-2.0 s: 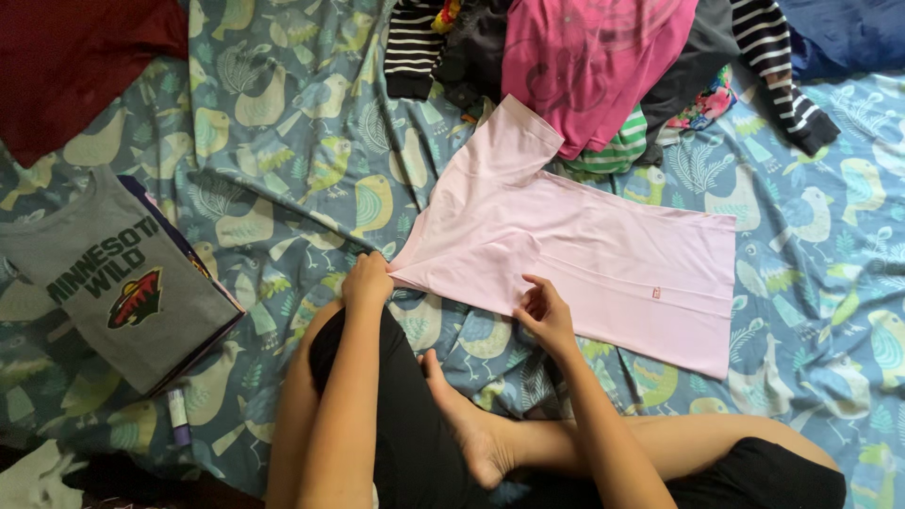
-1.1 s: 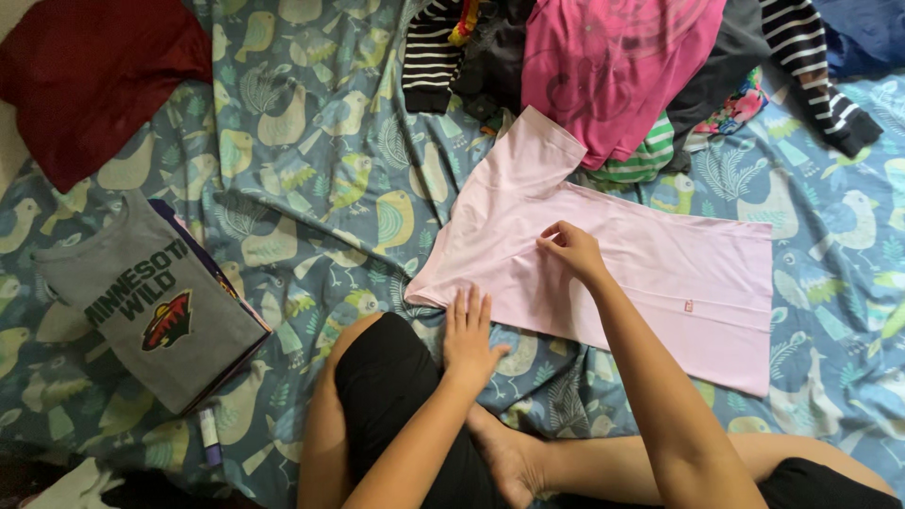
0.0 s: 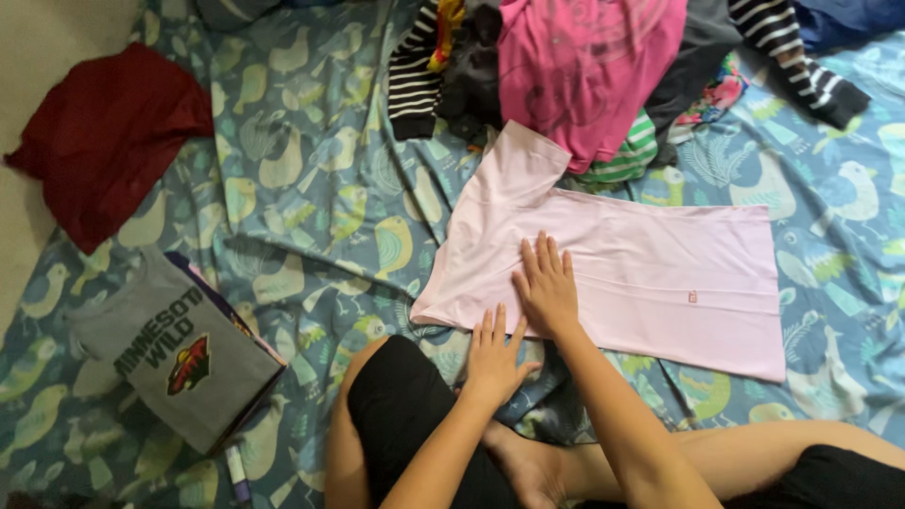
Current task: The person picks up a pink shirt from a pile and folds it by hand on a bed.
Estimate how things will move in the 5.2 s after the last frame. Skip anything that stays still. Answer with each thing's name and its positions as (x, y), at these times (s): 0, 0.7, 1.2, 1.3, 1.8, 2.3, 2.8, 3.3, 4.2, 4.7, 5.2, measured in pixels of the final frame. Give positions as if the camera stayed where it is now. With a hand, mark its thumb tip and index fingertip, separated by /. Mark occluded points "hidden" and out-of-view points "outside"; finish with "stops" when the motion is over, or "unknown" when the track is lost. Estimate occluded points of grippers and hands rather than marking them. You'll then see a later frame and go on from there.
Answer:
left hand: (536, 363)/(522, 316) (456, 292)/(419, 277) (532, 318)/(517, 281) (533, 319)/(517, 283) (533, 318)/(518, 284) (546, 326)/(522, 288) (564, 337)/(547, 296) stops
right hand: (515, 275)/(527, 240) (527, 300)/(544, 262) (593, 308)/(611, 272) (640, 295)/(666, 264) (666, 299)/(702, 280) (614, 295)/(638, 264) (573, 300)/(590, 267) (570, 315)/(585, 280) (567, 295)/(582, 263) (571, 299)/(589, 265) (753, 294)/(792, 282)

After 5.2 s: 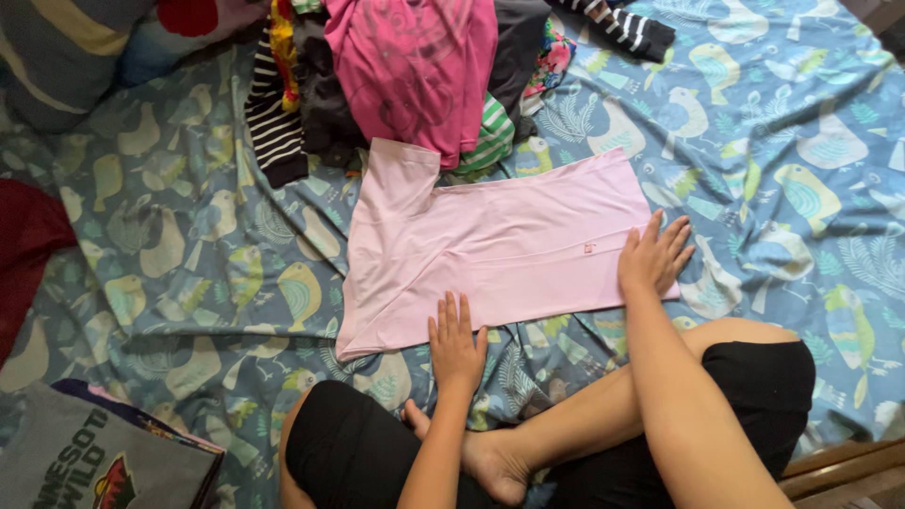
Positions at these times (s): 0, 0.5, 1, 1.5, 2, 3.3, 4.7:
light pink T-shirt: (491, 249) (486, 247) (467, 254) (450, 246) (456, 249) (467, 276) (492, 279)
right hand: (634, 231)/(662, 210) (485, 308)/(494, 270) (473, 281)/(477, 243) (389, 156)/(379, 133) (388, 147)/(390, 137) (418, 367)/(404, 348) (639, 253)/(650, 231)

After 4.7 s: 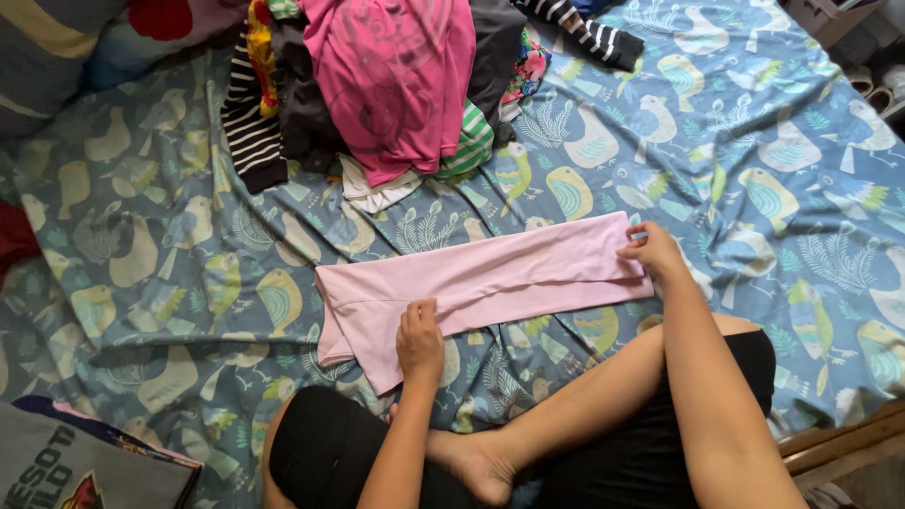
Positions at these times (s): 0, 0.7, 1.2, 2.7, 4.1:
left hand: (430, 323)/(433, 301) (417, 324)/(425, 311) (453, 324)/(447, 292) (481, 335)/(464, 300) (474, 338)/(458, 303)
right hand: (618, 254)/(627, 233) (636, 271)/(646, 244) (636, 252)/(645, 230) (590, 236)/(621, 216) (568, 220)/(597, 199)

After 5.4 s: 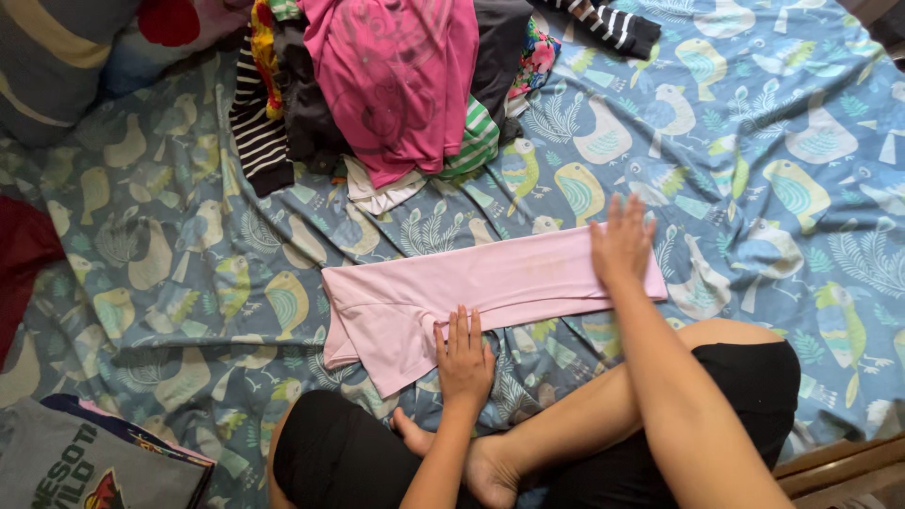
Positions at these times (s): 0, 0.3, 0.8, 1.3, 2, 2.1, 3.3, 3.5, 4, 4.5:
light pink T-shirt: (488, 288) (488, 285) (483, 284) (483, 289) (472, 298) (471, 295) (448, 284) (448, 285) (475, 280) (470, 279)
left hand: (488, 347)/(472, 310) (489, 346)/(473, 310) (480, 345)/(468, 314) (377, 364)/(361, 364) (377, 362)/(356, 354) (376, 354)/(350, 345) (332, 259)/(320, 258) (331, 257)/(327, 258) (335, 262)/(333, 262) (341, 262)/(331, 256)
right hand: (592, 223)/(618, 194) (557, 238)/(577, 210) (579, 236)/(608, 212) (495, 284)/(508, 245) (441, 337)/(439, 298) (419, 359)/(415, 313) (368, 364)/(354, 355) (377, 347)/(367, 334) (452, 255)/(458, 261) (441, 251)/(455, 234)

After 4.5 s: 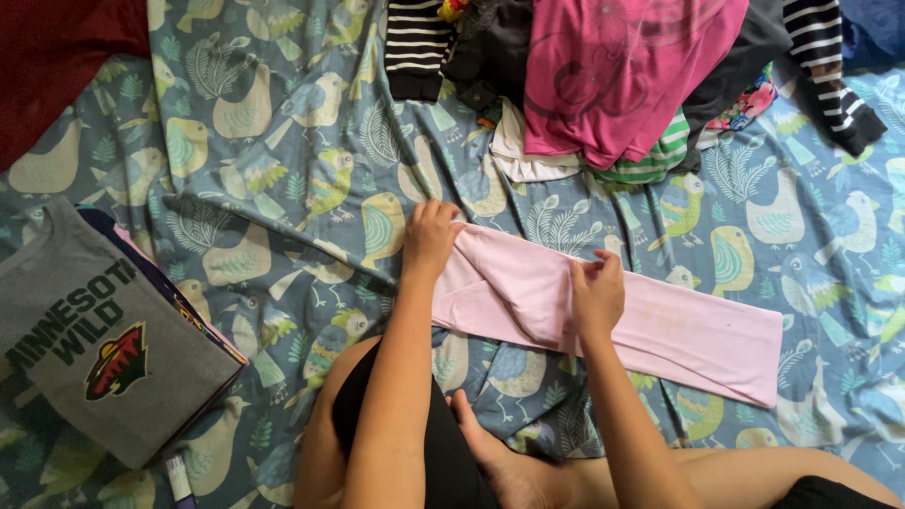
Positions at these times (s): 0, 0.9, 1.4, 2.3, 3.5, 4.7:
light pink T-shirt: (600, 311) (609, 313) (600, 312) (619, 307) (622, 312) (609, 311)
left hand: (462, 223)/(455, 211) (466, 216)/(450, 179) (543, 307)/(524, 268) (592, 357)/(587, 313) (586, 356)/(584, 313) (582, 359)/(581, 318)
right hand: (574, 263)/(597, 253) (525, 288)/(551, 252) (530, 289)/(544, 249) (651, 302)/(687, 280) (593, 306)/(617, 274) (739, 308)/(780, 296)

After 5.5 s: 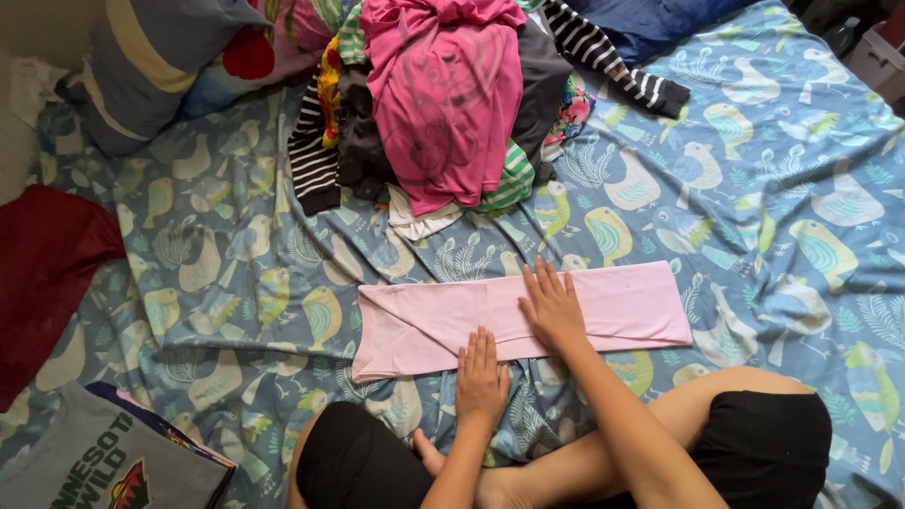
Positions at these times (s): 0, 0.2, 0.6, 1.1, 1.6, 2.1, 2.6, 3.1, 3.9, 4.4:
light pink T-shirt: (518, 318) (517, 320) (518, 320) (519, 318) (519, 318) (522, 319) (515, 321) (517, 322) (519, 318) (468, 328)
left hand: (506, 368)/(487, 332) (506, 370)/(488, 334) (505, 370)/(486, 334) (503, 371)/(487, 334) (504, 372)/(488, 335) (504, 371)/(489, 335) (502, 375)/(488, 339) (503, 376)/(489, 340) (519, 371)/(507, 344) (481, 341)/(475, 319)
right hand: (520, 301)/(528, 267) (523, 316)/(530, 281) (516, 313)/(524, 278) (557, 287)/(574, 255) (549, 300)/(559, 268) (563, 289)/(576, 256) (659, 295)/(682, 286) (655, 296)/(667, 290) (646, 275)/(663, 267) (490, 388)/(476, 356)

